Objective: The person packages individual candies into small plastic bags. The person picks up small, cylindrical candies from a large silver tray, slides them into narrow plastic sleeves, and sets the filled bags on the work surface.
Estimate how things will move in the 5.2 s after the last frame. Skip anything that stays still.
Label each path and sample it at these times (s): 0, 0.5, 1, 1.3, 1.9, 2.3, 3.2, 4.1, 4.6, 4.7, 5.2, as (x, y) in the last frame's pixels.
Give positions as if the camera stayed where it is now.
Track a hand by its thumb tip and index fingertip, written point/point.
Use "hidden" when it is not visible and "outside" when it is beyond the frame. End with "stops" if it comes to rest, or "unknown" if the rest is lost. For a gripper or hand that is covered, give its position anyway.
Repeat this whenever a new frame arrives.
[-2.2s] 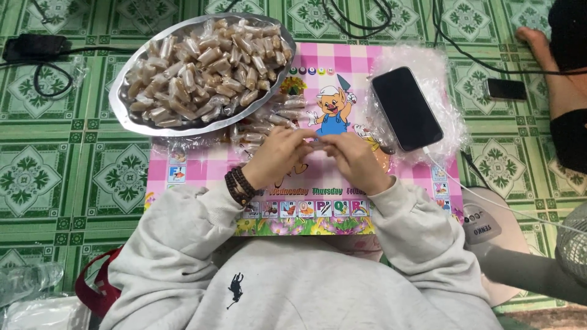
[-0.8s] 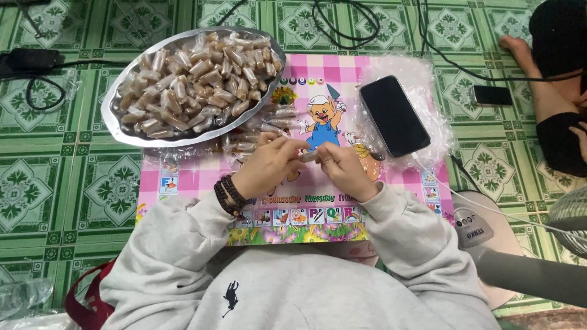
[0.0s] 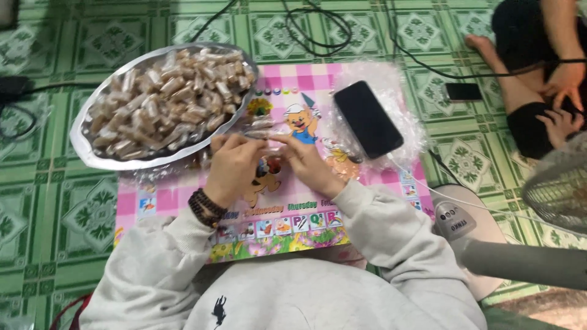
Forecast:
brown candy in clear wrapper: hidden hidden hidden hidden hidden (183, 83) (280, 157) (298, 171) (280, 156) (281, 154) (279, 150)
left hand: (265, 147)/(264, 141) (258, 146)/(252, 132) (236, 215)/(232, 212) (271, 217)/(274, 215) (290, 148)/(294, 142) (191, 109)/(202, 99) (271, 172)/(279, 161) (285, 179)/(293, 172) (275, 160)/(273, 140) stops
right hand: (278, 149)/(264, 139) (287, 133)/(280, 131) (283, 147)/(279, 145) (268, 189)/(262, 184) (264, 195)/(262, 186) (269, 185)/(264, 170) (279, 189)/(279, 161) (296, 168)/(304, 152) (294, 161)/(293, 157) (292, 162)/(293, 159) (287, 175)/(284, 156)

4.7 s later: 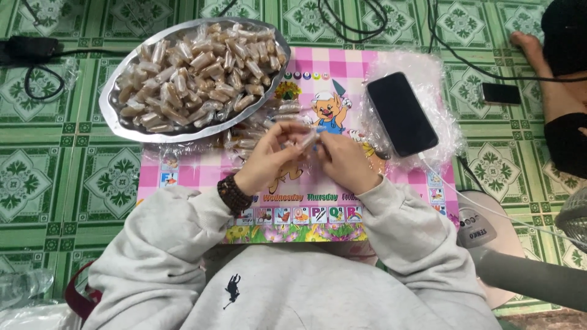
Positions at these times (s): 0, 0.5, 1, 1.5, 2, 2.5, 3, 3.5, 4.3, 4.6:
brown candy in clear wrapper: (309, 140) (308, 137) (304, 131) (311, 150) (310, 152) (312, 151) (309, 155) (302, 152) (308, 151) (307, 151)
left hand: (304, 145)/(304, 125) (300, 145)/(299, 125) (301, 139)/(299, 123) (302, 158)/(306, 152) (298, 179)/(306, 154) (304, 168)/(312, 147) (298, 163)/(306, 154) (280, 144)/(295, 128) (302, 152)/(301, 151) (302, 151)/(301, 150)
right hand: (318, 150)/(320, 147) (312, 163)/(311, 143) (300, 168)/(304, 146) (318, 165)/(311, 143) (315, 164)/(312, 155) (320, 158)/(316, 155) (316, 152)/(313, 143) (311, 157)/(311, 154) (313, 153)/(311, 145) (314, 156)/(315, 151)

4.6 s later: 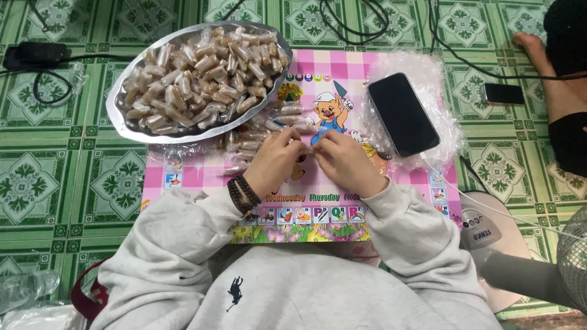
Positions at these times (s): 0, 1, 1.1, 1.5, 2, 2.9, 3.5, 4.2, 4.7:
left hand: (303, 150)/(302, 150) (307, 152)/(303, 146) (306, 149)/(302, 145) (301, 147)/(304, 140) (303, 148)/(306, 135) (301, 154)/(303, 146) (304, 153)/(305, 159) (308, 165)/(311, 150) (310, 161)/(308, 146)
right hand: (315, 156)/(315, 151) (316, 151)/(314, 146) (317, 152)/(312, 145) (314, 151)/(312, 141) (315, 152)/(311, 135) (317, 154)/(310, 143) (315, 161)/(303, 142) (328, 152)/(322, 167) (327, 148)/(310, 156)

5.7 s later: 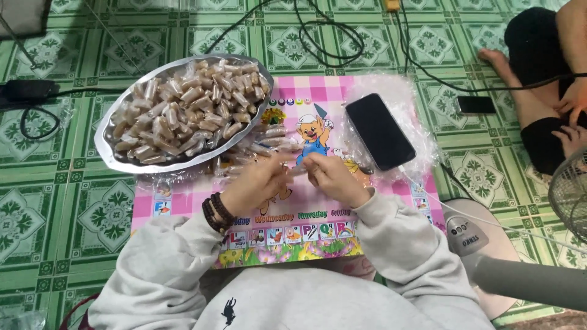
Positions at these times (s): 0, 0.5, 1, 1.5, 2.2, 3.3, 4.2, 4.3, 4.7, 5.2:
brown candy in clear wrapper: (295, 171) (292, 164) (289, 165) (294, 157) (279, 147) (270, 154) stops
brown candy in clear wrapper: hidden hidden hidden hidden hidden (200, 105) (295, 164) (296, 163) (297, 168) (297, 169)
left hand: (287, 176)/(295, 160) (281, 162)/(281, 177) (280, 160)/(278, 166) (284, 161)/(284, 151) (275, 151)/(273, 138) (217, 113)/(207, 114) (288, 184)/(295, 174) (288, 188)/(295, 173) (289, 198)/(296, 174) (286, 180)/(293, 173)
right hand: (307, 162)/(304, 177) (303, 167)/(295, 160) (301, 169)/(284, 155) (310, 157)/(309, 169) (318, 162)/(310, 154) (299, 179)/(286, 173) (305, 186)/(299, 177) (303, 186)/(297, 175) (304, 189)/(300, 178) (303, 177)/(300, 174)

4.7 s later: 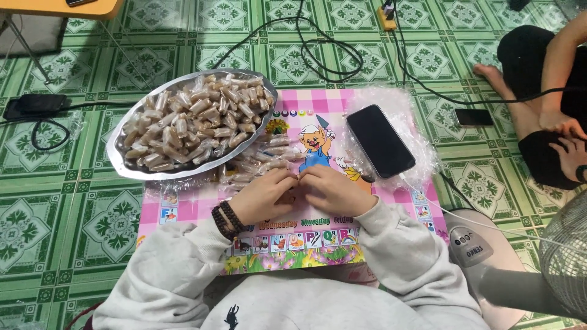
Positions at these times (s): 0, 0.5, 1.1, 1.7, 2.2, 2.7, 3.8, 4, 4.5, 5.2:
brown candy in clear wrapper: (298, 178) (298, 179) (298, 179) (299, 178) (296, 179) (297, 175) (297, 166) (295, 173) (296, 175) (297, 180)
left hand: (290, 207)/(297, 184) (287, 190)/(294, 183) (286, 187)/(295, 179) (287, 191)/(294, 182) (289, 187)/(295, 178) (292, 179)/(291, 178) (290, 173)/(295, 159) (291, 172)/(284, 170) (293, 174)/(291, 169) (290, 191)/(295, 175)
right hand: (305, 198)/(301, 188) (304, 187)/(301, 184) (305, 183)/(299, 174) (304, 180)/(302, 177) (301, 184)/(299, 182) (303, 183)/(301, 182) (303, 177)/(297, 169) (300, 180)/(297, 170) (301, 176)/(298, 171) (303, 181)/(302, 183)

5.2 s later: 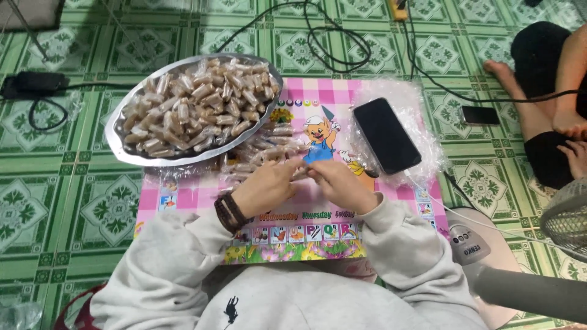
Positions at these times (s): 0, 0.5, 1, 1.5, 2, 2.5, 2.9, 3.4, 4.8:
left hand: (296, 182)/(302, 166) (299, 172)/(295, 162) (293, 173)/(296, 159) (295, 169)/(297, 162) (288, 163)/(288, 165) (294, 163)/(292, 163) (292, 164)/(292, 161) (301, 172)/(297, 165) (249, 122)/(248, 126)
right hand: (310, 173)/(309, 174) (307, 172)/(303, 166) (306, 172)/(301, 167) (308, 171)/(300, 164) (304, 176)/(296, 166) (308, 172)/(302, 161) (310, 166)/(299, 157) (309, 163)/(309, 170) (358, 133)/(363, 136)

